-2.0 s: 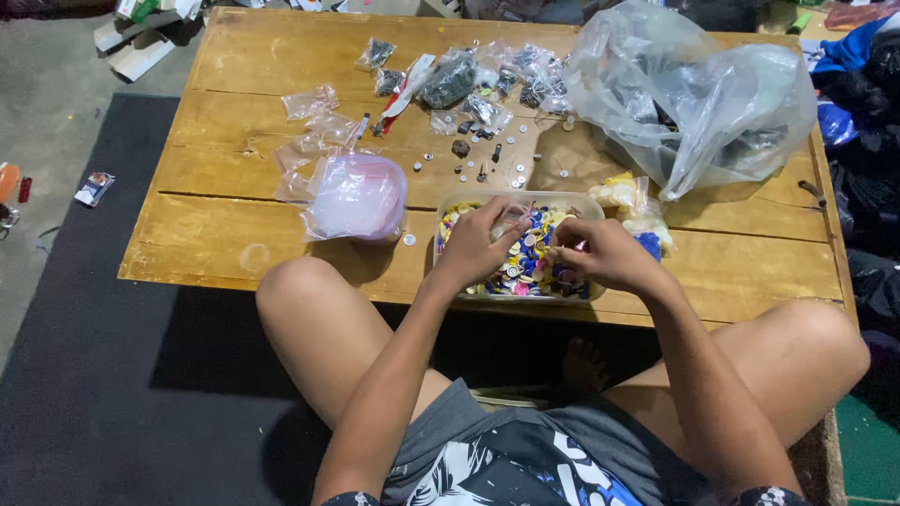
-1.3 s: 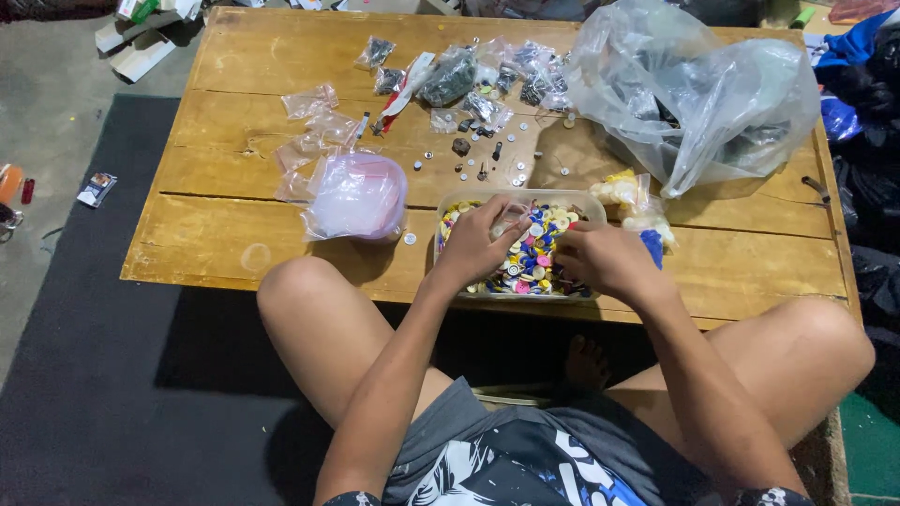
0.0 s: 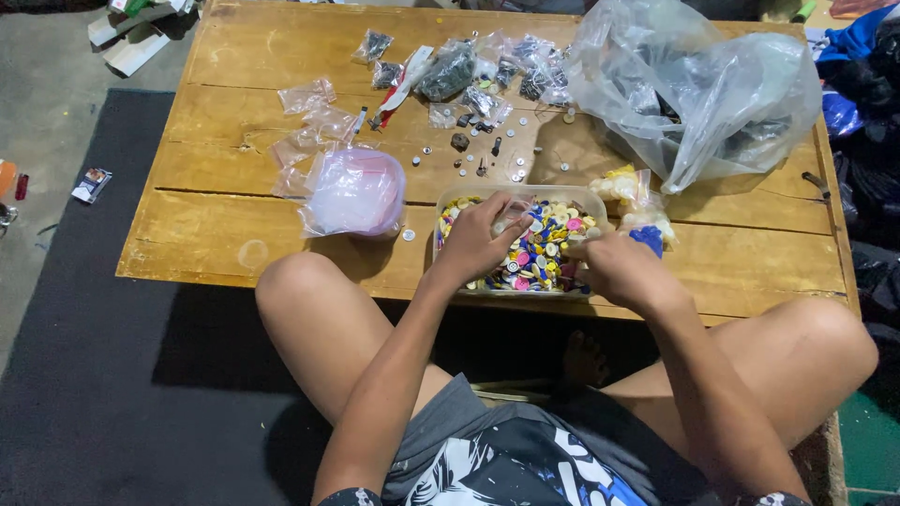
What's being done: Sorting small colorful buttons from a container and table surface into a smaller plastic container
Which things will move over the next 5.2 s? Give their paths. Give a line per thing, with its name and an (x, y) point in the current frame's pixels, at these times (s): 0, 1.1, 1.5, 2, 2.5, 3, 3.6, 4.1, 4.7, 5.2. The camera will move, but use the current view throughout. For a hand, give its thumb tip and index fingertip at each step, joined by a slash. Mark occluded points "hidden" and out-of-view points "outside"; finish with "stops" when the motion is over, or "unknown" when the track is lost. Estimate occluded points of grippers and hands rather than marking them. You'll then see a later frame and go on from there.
small clear plastic bag of cream buttons: (512, 215) (516, 217) (529, 230) (530, 234) (525, 230) (525, 227) (522, 226) stops
left hand: (530, 224)/(524, 212) (535, 225)/(528, 211) (539, 252)/(534, 225) (541, 261)/(536, 226) (541, 250)/(534, 221) (540, 250)/(530, 220) (540, 245)/(530, 215) stops
right hand: (579, 274)/(576, 269) (560, 273)/(557, 271) (567, 223)/(561, 209) (559, 222)/(556, 209) (584, 253)/(579, 247) (578, 233)/(565, 221) (555, 245)/(534, 231) (579, 248)/(569, 254) (570, 265)/(565, 252) (583, 233)/(573, 225)

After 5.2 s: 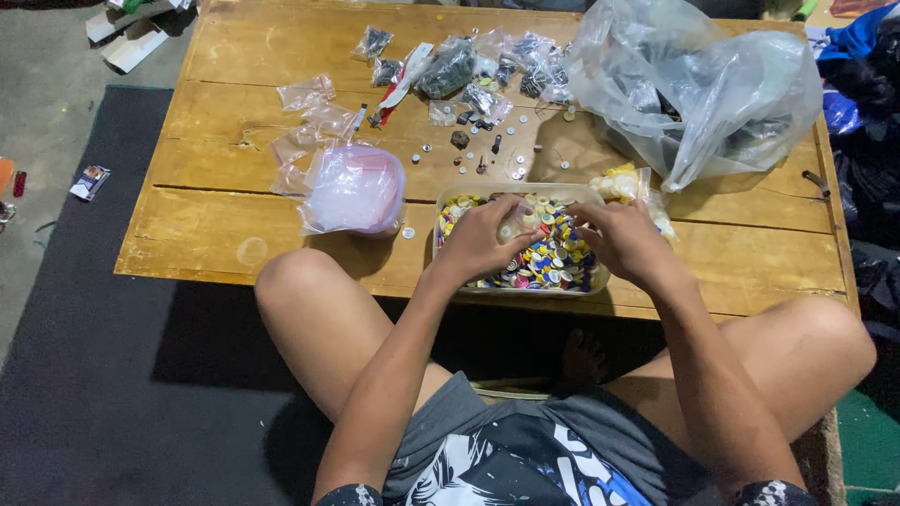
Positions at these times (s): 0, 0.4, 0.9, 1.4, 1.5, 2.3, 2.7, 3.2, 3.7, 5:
left hand: (541, 239)/(531, 210) (540, 238)/(531, 211) (541, 250)/(535, 221) (545, 254)/(542, 217) (540, 255)/(543, 208) (536, 233)/(537, 209) (542, 216)/(526, 196) (551, 227)/(540, 213) (545, 234)/(533, 221) (539, 235)/(528, 224)
right hand: (584, 231)/(573, 223) (565, 269)/(571, 253) (575, 225)/(567, 208) (562, 216)/(552, 205) (552, 231)/(546, 215) (583, 211)/(568, 192) (583, 232)/(586, 234) (577, 206)/(568, 195) (584, 197)/(574, 187) (564, 244)/(552, 230)

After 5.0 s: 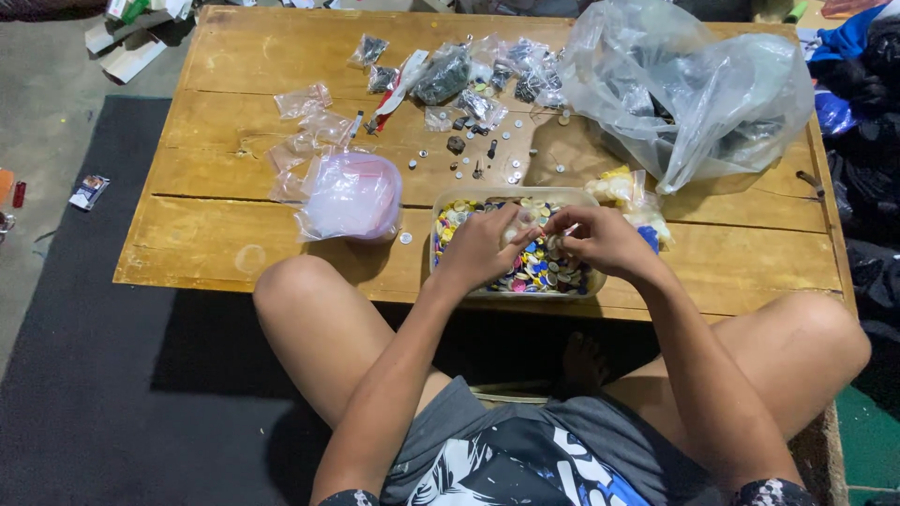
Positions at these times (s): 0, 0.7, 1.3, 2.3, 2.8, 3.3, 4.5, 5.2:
small clear plastic bag of cream buttons: (517, 226) (528, 236) (519, 230) (515, 229) (514, 228) (516, 227) (525, 228) (512, 208)
left hand: (535, 238)/(524, 227) (543, 260)/(528, 233) (535, 233)/(522, 230) (534, 234)/(520, 227) (532, 234)/(520, 226) (533, 234)/(520, 227) (523, 262)/(533, 217) (524, 220)/(516, 204)
right hand: (560, 248)/(548, 234) (550, 225)/(546, 212) (572, 234)/(573, 236) (562, 230)/(545, 224) (564, 245)/(558, 227) (546, 240)/(537, 227) (567, 201)/(562, 186) (545, 239)/(537, 226)

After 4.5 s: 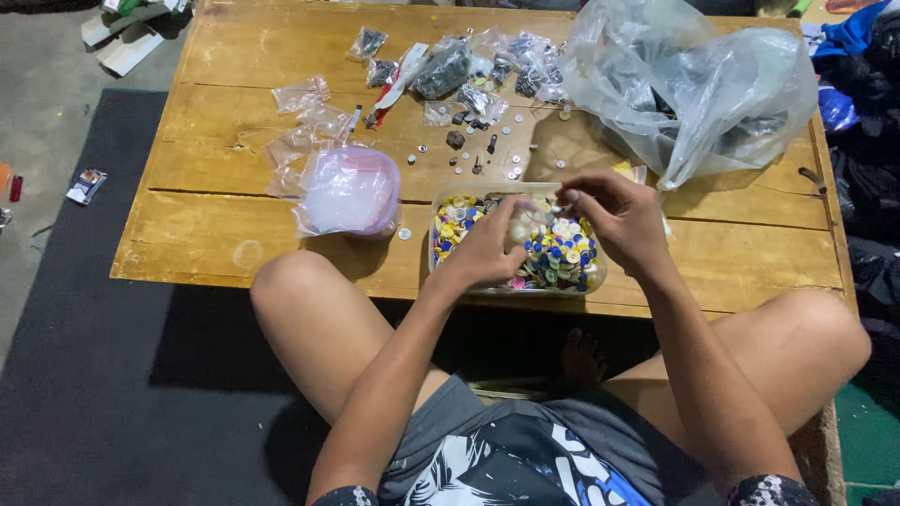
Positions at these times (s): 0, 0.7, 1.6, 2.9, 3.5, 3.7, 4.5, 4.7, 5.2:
small clear plastic bag of cream buttons: (525, 224) (511, 204) (509, 208) (514, 215) (509, 213) (506, 210) (522, 224) (512, 215) (508, 210)
left hand: (522, 258)/(533, 212) (523, 216)/(515, 200) (535, 217)/(520, 200) (538, 222)/(526, 213) (536, 218)/(520, 215) (530, 212)/(517, 208) (536, 243)/(529, 219) (530, 220)/(522, 214) (526, 214)/(515, 212)
right hand: (567, 196)/(562, 181) (544, 235)/(537, 222) (555, 223)/(550, 201) (555, 233)/(551, 226) (554, 227)/(554, 218) (555, 225)/(552, 212) (549, 204)/(544, 191) (553, 197)/(551, 187) (537, 231)/(532, 221)

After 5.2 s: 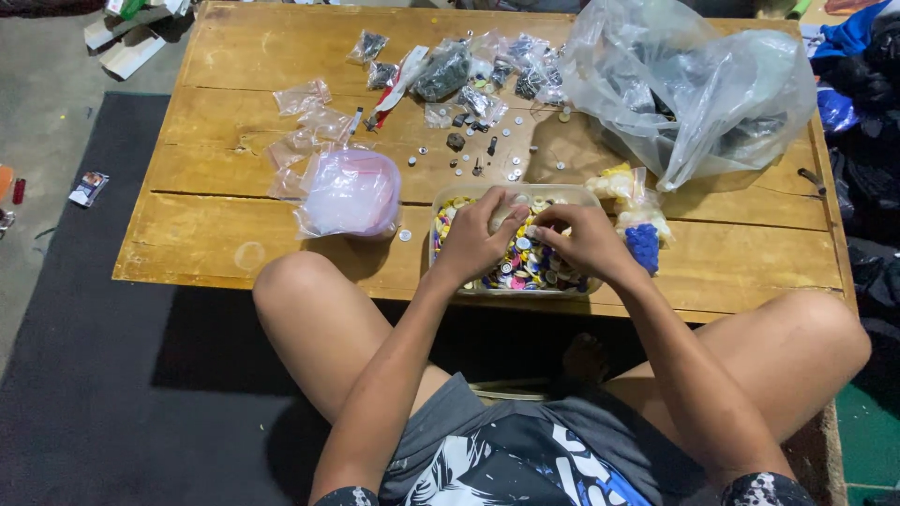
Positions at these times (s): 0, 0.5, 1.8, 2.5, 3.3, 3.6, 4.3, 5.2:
small clear plastic bag of cream buttons: (508, 211) (509, 211) (523, 221) (515, 216) (512, 213) (513, 214) (512, 214) (528, 230)
left hand: (527, 215)/(515, 212) (527, 216)/(519, 210) (543, 233)/(535, 210) (540, 219)/(530, 209) (532, 214)/(525, 207) (535, 215)/(526, 207) (534, 216)/(525, 204) (541, 251)/(537, 219)
right hand: (538, 232)/(532, 221) (544, 227)/(540, 223) (571, 234)/(569, 229) (550, 227)/(538, 215) (546, 227)/(538, 216) (542, 227)/(537, 218) (550, 211)/(550, 210) (545, 215)/(536, 206)

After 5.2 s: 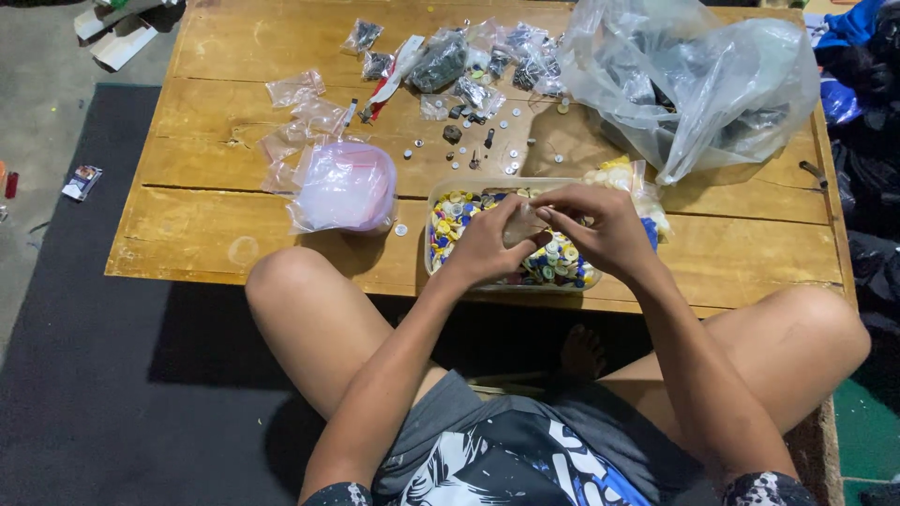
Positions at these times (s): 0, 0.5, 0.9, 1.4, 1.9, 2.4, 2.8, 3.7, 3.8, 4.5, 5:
small clear plastic bag of cream buttons: (523, 224) (520, 223) (522, 215) (506, 205) (523, 220) (522, 225) (522, 213) (506, 207) (503, 206) (516, 218) (524, 227)
left hand: (537, 245)/(533, 213) (532, 244)/(535, 210) (542, 234)/(535, 205) (531, 211)/(523, 200) (541, 238)/(536, 214) (536, 249)/(542, 214) (542, 233)/(535, 201) (530, 216)/(524, 199) (530, 212)/(528, 200) (535, 232)/(525, 213) (530, 249)/(531, 215)
right hand: (541, 208)/(531, 200) (537, 225)/(524, 211) (563, 204)/(550, 186) (552, 236)/(546, 233) (565, 208)/(554, 191) (536, 224)/(532, 219) (562, 211)/(554, 206) (558, 246)/(552, 235) (555, 248)/(551, 236) (559, 212)/(546, 201) (545, 211)/(533, 205)

